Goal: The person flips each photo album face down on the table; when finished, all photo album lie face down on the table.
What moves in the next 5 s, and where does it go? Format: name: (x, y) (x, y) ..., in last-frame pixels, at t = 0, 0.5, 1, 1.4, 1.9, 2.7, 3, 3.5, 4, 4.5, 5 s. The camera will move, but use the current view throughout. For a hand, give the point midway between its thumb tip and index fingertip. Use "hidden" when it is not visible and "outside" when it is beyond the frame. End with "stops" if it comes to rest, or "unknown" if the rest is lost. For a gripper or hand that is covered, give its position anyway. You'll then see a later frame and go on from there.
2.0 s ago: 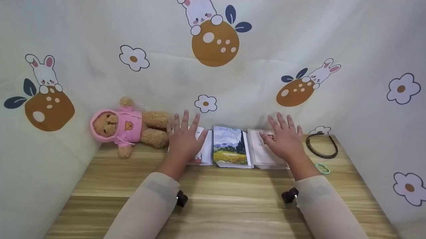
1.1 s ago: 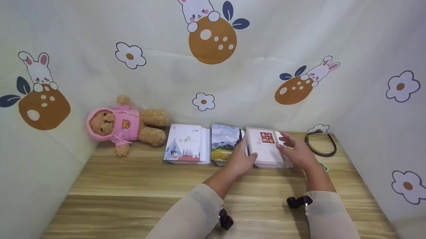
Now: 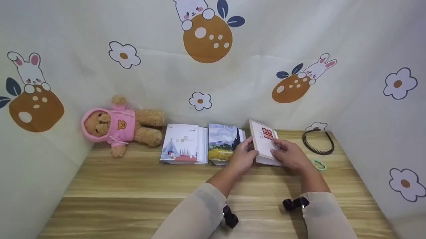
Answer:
beige photo album with red characters: (266, 142) (267, 139) (270, 138) (272, 138) (275, 138) (268, 144) stops
left hand: (254, 145) (263, 135) (266, 136) (268, 137) (274, 143) (267, 159) (267, 159) (246, 143) (211, 136) (208, 141) (209, 148)
right hand: (268, 146) (267, 132) (273, 131) (277, 134) (281, 135) (282, 147) (283, 147) (267, 136) (235, 132) (232, 137) (230, 143)

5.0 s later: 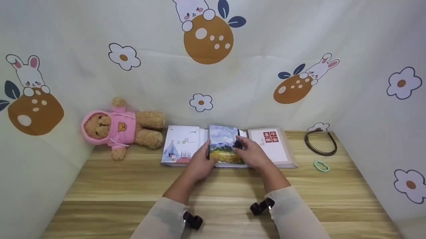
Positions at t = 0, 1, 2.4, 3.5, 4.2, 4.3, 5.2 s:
left hand: (211, 149) (212, 137) (217, 140) (222, 159) (221, 161) (220, 161) (196, 142)
right hand: (232, 144) (222, 139) (227, 135) (237, 142) (240, 146) (240, 146) (221, 139)

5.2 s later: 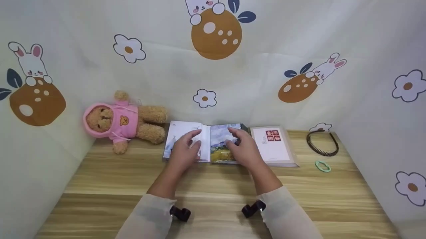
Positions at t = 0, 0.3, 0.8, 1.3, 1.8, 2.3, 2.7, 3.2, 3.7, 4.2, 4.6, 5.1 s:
white and light blue photo album: (187, 141) (187, 141) (187, 141) (185, 141) (186, 134) (190, 133) (191, 134) (190, 134) (193, 134) (192, 135) (190, 135) (187, 137)
left hand: (198, 138) (179, 139) (168, 142) (165, 144) (171, 132) (185, 130) (186, 135) (185, 135) (185, 134) (186, 136) (188, 141) (186, 149)
right hand: (224, 136) (204, 139) (192, 146) (189, 151) (188, 144) (189, 133) (192, 132) (192, 134) (195, 134) (197, 136) (197, 138) (194, 145)

